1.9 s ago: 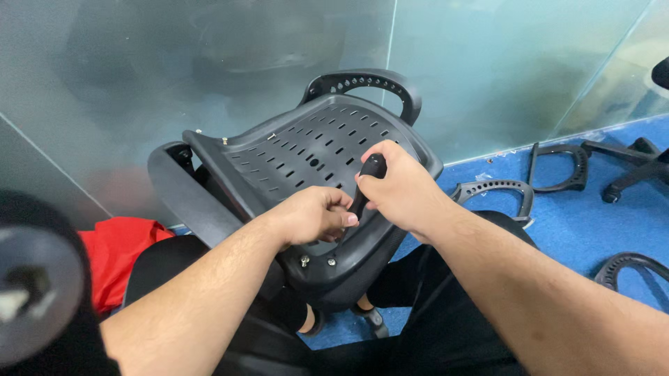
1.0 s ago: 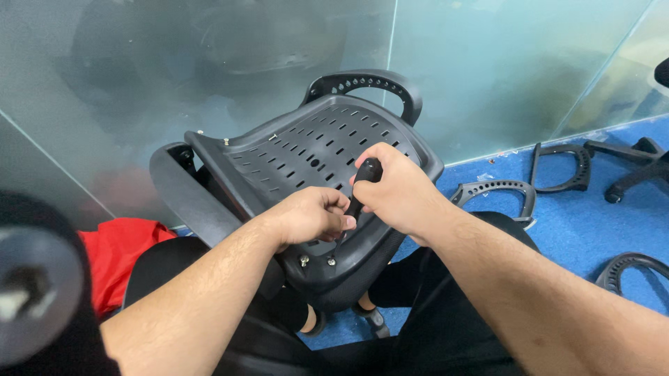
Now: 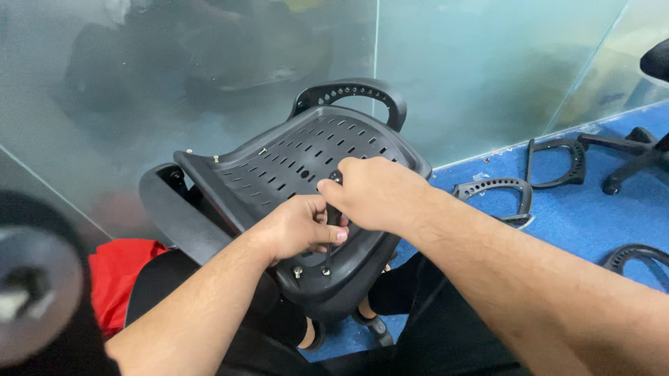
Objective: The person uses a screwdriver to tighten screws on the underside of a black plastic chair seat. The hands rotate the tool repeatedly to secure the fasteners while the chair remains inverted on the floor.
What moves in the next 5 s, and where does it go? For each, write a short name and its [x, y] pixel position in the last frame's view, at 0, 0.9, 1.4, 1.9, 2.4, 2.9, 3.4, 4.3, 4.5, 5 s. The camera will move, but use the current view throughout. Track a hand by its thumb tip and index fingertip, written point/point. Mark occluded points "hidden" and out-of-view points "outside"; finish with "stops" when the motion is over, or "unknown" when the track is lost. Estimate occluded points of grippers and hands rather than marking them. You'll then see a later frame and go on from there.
black-handled screwdriver: [333, 212] [341, 212] [338, 210] [339, 216] [331, 213] [334, 210] [332, 217] [325, 203] [323, 208] [318, 202]
left hand: [345, 236]/[343, 228] [348, 232]/[336, 227] [339, 220]/[345, 227] [335, 220]/[341, 224] [341, 231]/[349, 214] [340, 223]/[336, 225] [343, 227]/[346, 219] [338, 217]/[317, 216] [338, 216]/[335, 204] [337, 212]/[332, 202]
right hand: [336, 204]/[333, 189] [335, 192]/[333, 188] [348, 211]/[331, 188] [332, 193]/[353, 204] [340, 225]/[334, 212] [326, 184]/[357, 204] [333, 212]/[342, 204] [318, 190]/[325, 180] [318, 194]/[325, 183] [324, 190]/[311, 176]

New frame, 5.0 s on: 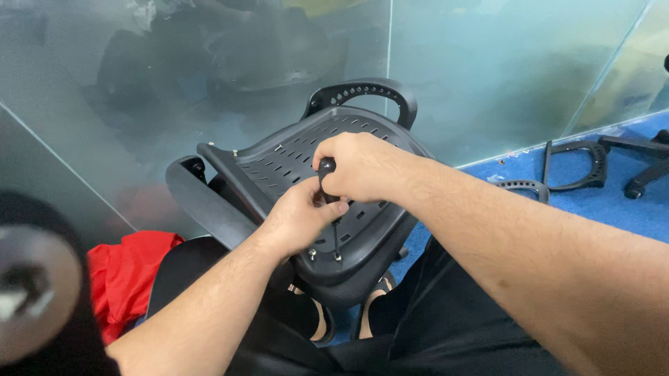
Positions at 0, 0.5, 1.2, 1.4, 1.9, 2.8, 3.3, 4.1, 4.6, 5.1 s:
black-handled screwdriver: [330, 196] [338, 198] [334, 204] [332, 199] [333, 199] [338, 200] [339, 203] [342, 204] [342, 199] [335, 201]
left hand: [348, 206]/[344, 197] [344, 203]/[344, 189] [347, 219]/[346, 207] [346, 222]/[340, 205] [336, 216]/[334, 209] [345, 216]/[343, 200] [341, 218]/[339, 208] [351, 223]/[346, 204] stops
right hand: [336, 184]/[323, 171] [335, 182]/[324, 169] [329, 204]/[334, 197] [330, 191]/[333, 171] [340, 186]/[322, 176] [331, 181]/[352, 174] [335, 196]/[327, 188] [343, 192]/[337, 184] [344, 185]/[337, 178] [344, 191]/[330, 182]

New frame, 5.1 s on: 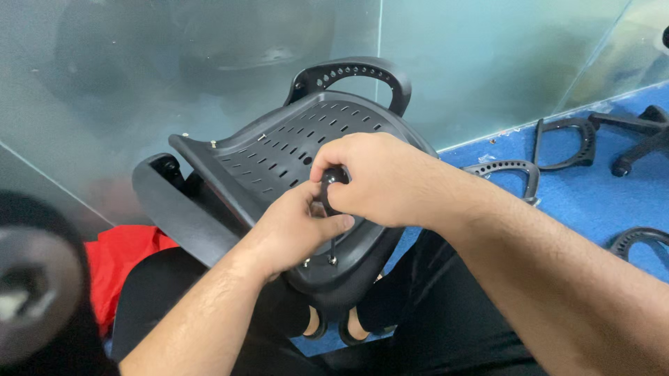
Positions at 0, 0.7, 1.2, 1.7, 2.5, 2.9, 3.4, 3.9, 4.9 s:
left hand: [349, 223]/[343, 207] [351, 219]/[353, 205] [354, 216]/[353, 203] [362, 220]/[360, 194] [356, 211]/[352, 196] [358, 211]/[360, 179] [351, 215]/[343, 187] [341, 219]/[337, 195] [343, 215]/[336, 198]
right hand: [342, 194]/[326, 182] [335, 191]/[319, 172] [342, 191]/[330, 180] [342, 187]/[337, 178] [340, 186]/[328, 176] [339, 193]/[330, 177] [330, 187]/[338, 179] stops

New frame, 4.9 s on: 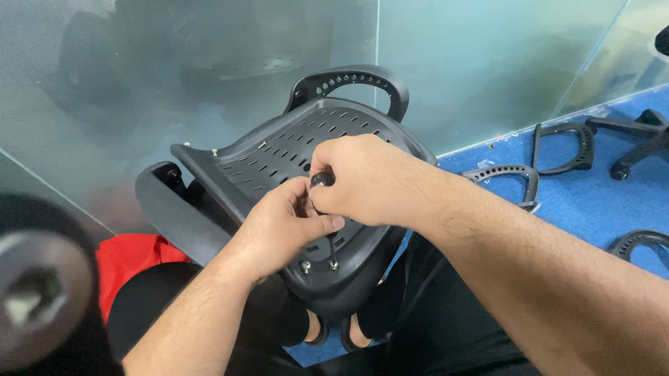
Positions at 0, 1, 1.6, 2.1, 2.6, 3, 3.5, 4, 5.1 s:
black-handled screwdriver: [325, 208] [323, 207] [321, 207] [334, 219] [347, 213] [347, 211] [348, 209] [348, 210] [347, 220]
left hand: [340, 223]/[333, 206] [338, 226]/[329, 213] [330, 223]/[329, 207] [304, 228]/[297, 212] [305, 239]/[298, 225] [328, 230]/[325, 207] [366, 226]/[344, 216] [361, 233]/[347, 213] [358, 236]/[350, 211]
right hand: [326, 194]/[320, 182] [317, 194]/[317, 180] [315, 199]/[304, 182] [333, 195]/[321, 191] [337, 172]/[347, 167] [362, 201]/[343, 190] [355, 202]/[351, 181] [340, 186]/[357, 168] [343, 198]/[352, 199]

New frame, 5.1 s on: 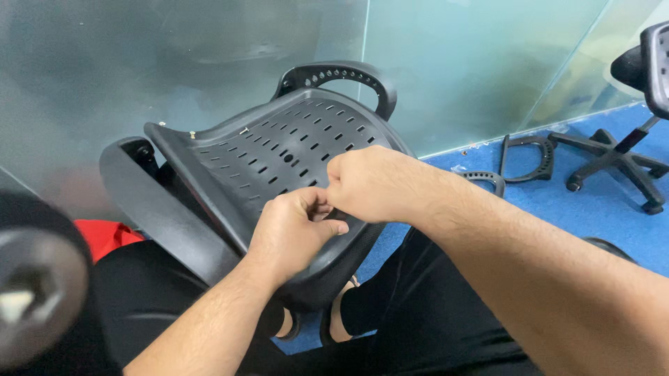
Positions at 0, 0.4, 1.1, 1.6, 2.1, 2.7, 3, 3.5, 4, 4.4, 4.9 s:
black-handled screwdriver: [337, 212] [335, 204] [329, 194] [330, 197] [330, 190] [323, 195] [329, 190] [325, 196] [318, 191] [325, 193] [317, 197]
left hand: [346, 228]/[338, 203] [346, 221]/[346, 194] [338, 217]/[345, 194] [344, 217]/[341, 191] [339, 215]/[321, 200] [342, 208]/[331, 184] [337, 208]/[331, 187] [335, 197]/[337, 175] [337, 201]/[336, 179] [338, 209]/[327, 189] [338, 213]/[322, 192]
right hand: [335, 189]/[342, 191] [352, 216]/[341, 195] [330, 200]/[324, 174] [330, 175]/[340, 175] [326, 167]/[333, 165] [328, 188]/[316, 176] [314, 169]/[303, 149] [327, 192]/[318, 172] [326, 188]/[310, 173] [320, 173]/[326, 164] [319, 178]/[330, 180]

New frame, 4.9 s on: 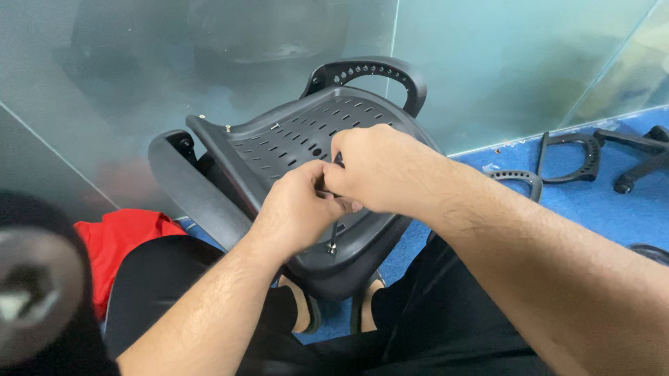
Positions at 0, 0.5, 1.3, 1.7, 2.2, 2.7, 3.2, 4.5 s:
black-handled screwdriver: [338, 191] [331, 192] [333, 188] [334, 182] [337, 184] [339, 199] [337, 194] [336, 141]
black plastic office chair: [309, 174] [309, 174] [309, 174] [309, 174] [309, 174] [309, 174] [323, 175] [319, 182]
left hand: [358, 208]/[343, 187] [339, 205]/[337, 195] [346, 203]/[333, 189] [341, 196]/[343, 188] [345, 194]/[348, 184] [306, 217]/[291, 214] [315, 227]/[296, 226] [304, 194]/[280, 210]
right hand: [341, 172]/[351, 175] [325, 183]/[320, 156] [335, 168]/[338, 158] [356, 174]/[334, 160] [343, 187]/[347, 164] [340, 204]/[341, 186] [343, 198]/[343, 176] [335, 153]/[326, 127]

